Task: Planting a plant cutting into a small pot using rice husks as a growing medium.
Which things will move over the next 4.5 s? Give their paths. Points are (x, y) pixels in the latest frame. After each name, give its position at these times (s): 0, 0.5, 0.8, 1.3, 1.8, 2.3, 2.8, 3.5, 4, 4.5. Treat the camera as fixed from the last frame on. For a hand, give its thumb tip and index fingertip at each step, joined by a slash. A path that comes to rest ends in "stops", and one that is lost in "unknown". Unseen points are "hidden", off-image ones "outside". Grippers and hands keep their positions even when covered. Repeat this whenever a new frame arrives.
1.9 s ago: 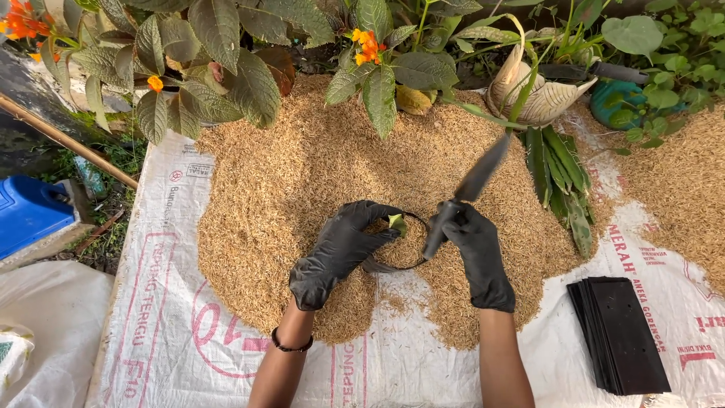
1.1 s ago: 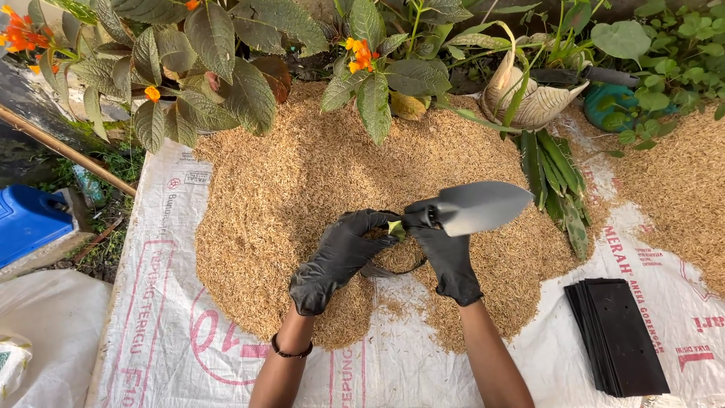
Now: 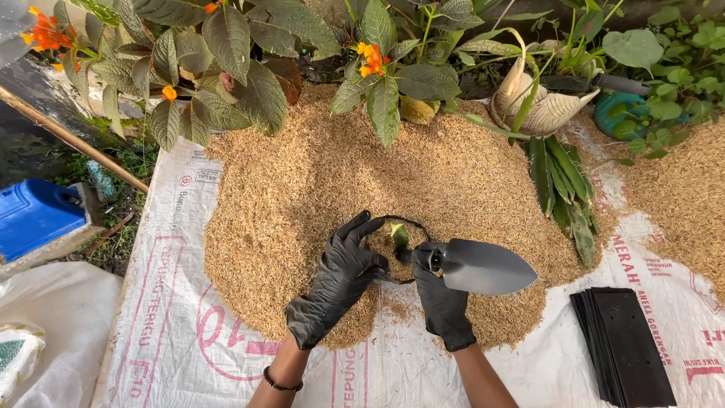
dark metal garden trowel: (471, 265) (459, 269) (457, 271) (468, 267) (465, 267) (480, 227) (482, 217) (462, 231) (466, 234) (467, 241)
left hand: (392, 265)/(393, 241) (391, 272)/(390, 233) (394, 263)/(388, 226) (406, 275)/(406, 244) (394, 264)/(393, 249) (407, 241)/(404, 214) (404, 237)/(399, 215) (406, 236)/(400, 225) (405, 243)/(393, 232) (405, 244)/(391, 232)
right hand: (444, 261)/(435, 248) (446, 258)/(439, 249) (428, 267)/(424, 255) (451, 259)/(445, 251) (436, 264)/(435, 260) (452, 234)/(451, 223) (456, 220)/(434, 212) (437, 226)/(438, 226) (450, 230)/(442, 219) (451, 230)/(445, 224)

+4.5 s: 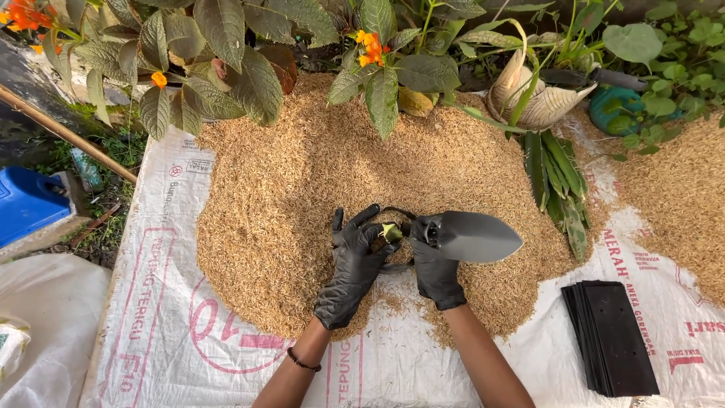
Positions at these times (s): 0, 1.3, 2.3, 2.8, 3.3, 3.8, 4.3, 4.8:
dark metal garden trowel: (462, 236) (471, 251) (457, 255) (438, 285) (434, 274) (477, 213) (449, 202) (460, 204)
left hand: (401, 239)/(387, 227) (399, 239)/(390, 225) (392, 269)/(385, 263) (382, 253)/(374, 271) (378, 247)/(373, 215) (383, 218)/(371, 212) (371, 214)/(367, 215) (377, 208)/(367, 211)
right hand: (446, 224)/(440, 218) (447, 242)/(441, 231) (438, 251)/(432, 241) (398, 252)/(406, 248) (409, 243)/(430, 242) (434, 205)/(437, 192) (419, 194)/(416, 182) (415, 203)/(412, 197)

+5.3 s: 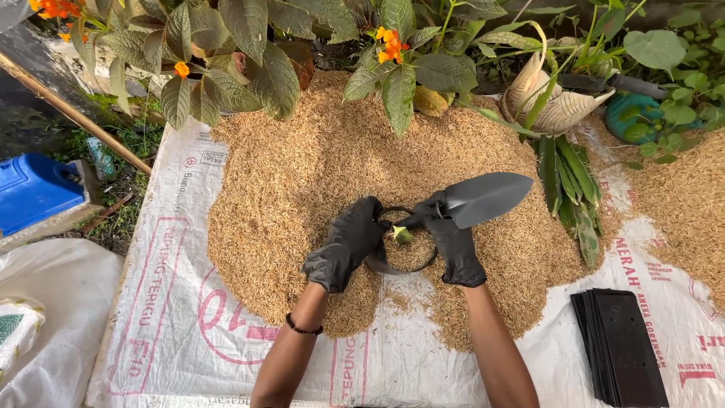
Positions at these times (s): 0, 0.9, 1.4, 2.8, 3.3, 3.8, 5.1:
dark metal garden trowel: (470, 203) (469, 224) (491, 244) (493, 251) (479, 252) (474, 280) (474, 261)
left hand: (390, 224)/(379, 217) (398, 210)/(406, 204) (399, 207)/(402, 206) (417, 244)/(415, 217) (413, 237)/(410, 216) (414, 239)/(414, 225) (413, 271)/(412, 267)
right hand: (426, 212)/(427, 201) (421, 214)/(420, 203) (446, 220)/(453, 210) (441, 238)/(452, 235) (447, 249)/(438, 235) (443, 263)/(436, 253) (417, 251)/(425, 240)

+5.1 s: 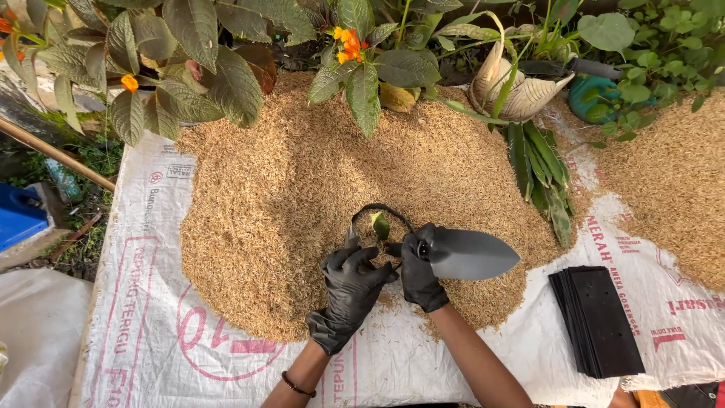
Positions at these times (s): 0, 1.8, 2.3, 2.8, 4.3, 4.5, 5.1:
dark metal garden trowel: (455, 253) (485, 244) (462, 228) (454, 239) (436, 196) (426, 182) (447, 203)
left hand: (394, 271)/(392, 267) (399, 268)/(399, 260) (374, 239)/(364, 202) (381, 209)/(387, 201) (365, 208)/(361, 206) (360, 210)/(355, 211) (369, 208)/(364, 208)
right hand: (400, 248)/(407, 236) (408, 243)/(413, 227) (426, 232)/(424, 223) (410, 234)/(411, 228) (383, 189)/(389, 193) (371, 200)/(376, 195) (397, 207)/(386, 207)

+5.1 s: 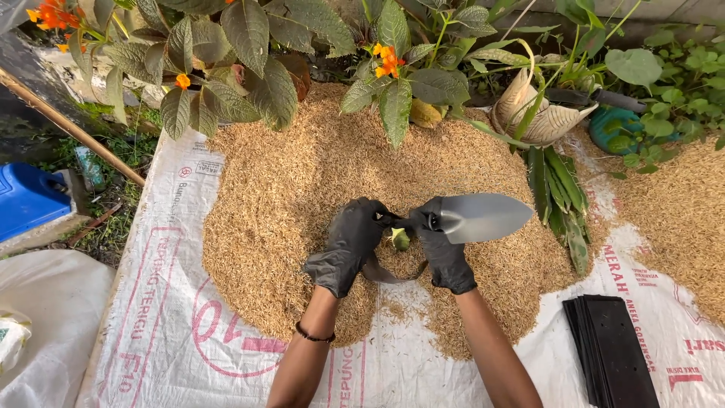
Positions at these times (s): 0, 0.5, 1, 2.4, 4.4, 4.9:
dark metal garden trowel: (467, 220) (489, 227) (477, 229) (424, 317) (467, 296) (496, 312)
left hand: (389, 219)/(384, 218) (396, 217)/(392, 212) (398, 220)/(400, 216) (394, 241)/(413, 232) (400, 250)/(413, 229) (412, 246)/(416, 223)
right hand: (416, 220)/(405, 219) (432, 231)/(438, 231) (424, 219)/(426, 222) (388, 272)/(398, 281) (440, 277)/(432, 260) (450, 281)/(449, 271)

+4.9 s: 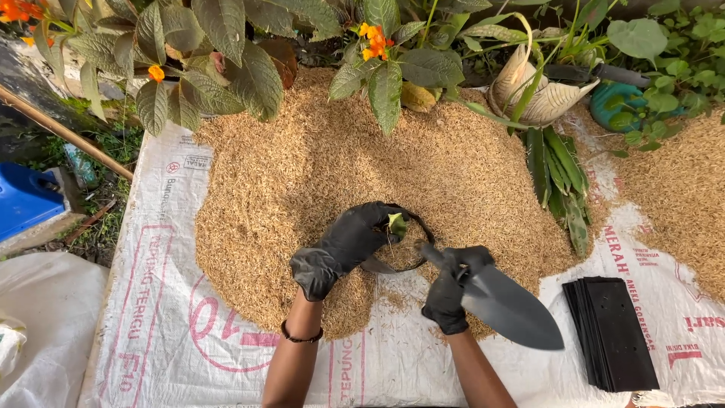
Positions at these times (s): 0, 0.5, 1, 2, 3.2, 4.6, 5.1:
dark metal garden trowel: (493, 297) (464, 290) (487, 260) (480, 271) (475, 220) (479, 253) (468, 311)
left hand: (402, 236)/(406, 213) (405, 238)/(410, 215) (381, 248)/(378, 200) (385, 265)/(386, 261) (379, 207)/(378, 206) (379, 211)/(375, 211) (376, 215)/(371, 208)
right hand: (447, 268)/(445, 258) (417, 261)/(420, 257) (428, 233)/(441, 234) (426, 252)/(431, 240) (417, 219)/(426, 215) (444, 232)/(436, 229) (430, 253)/(447, 261)

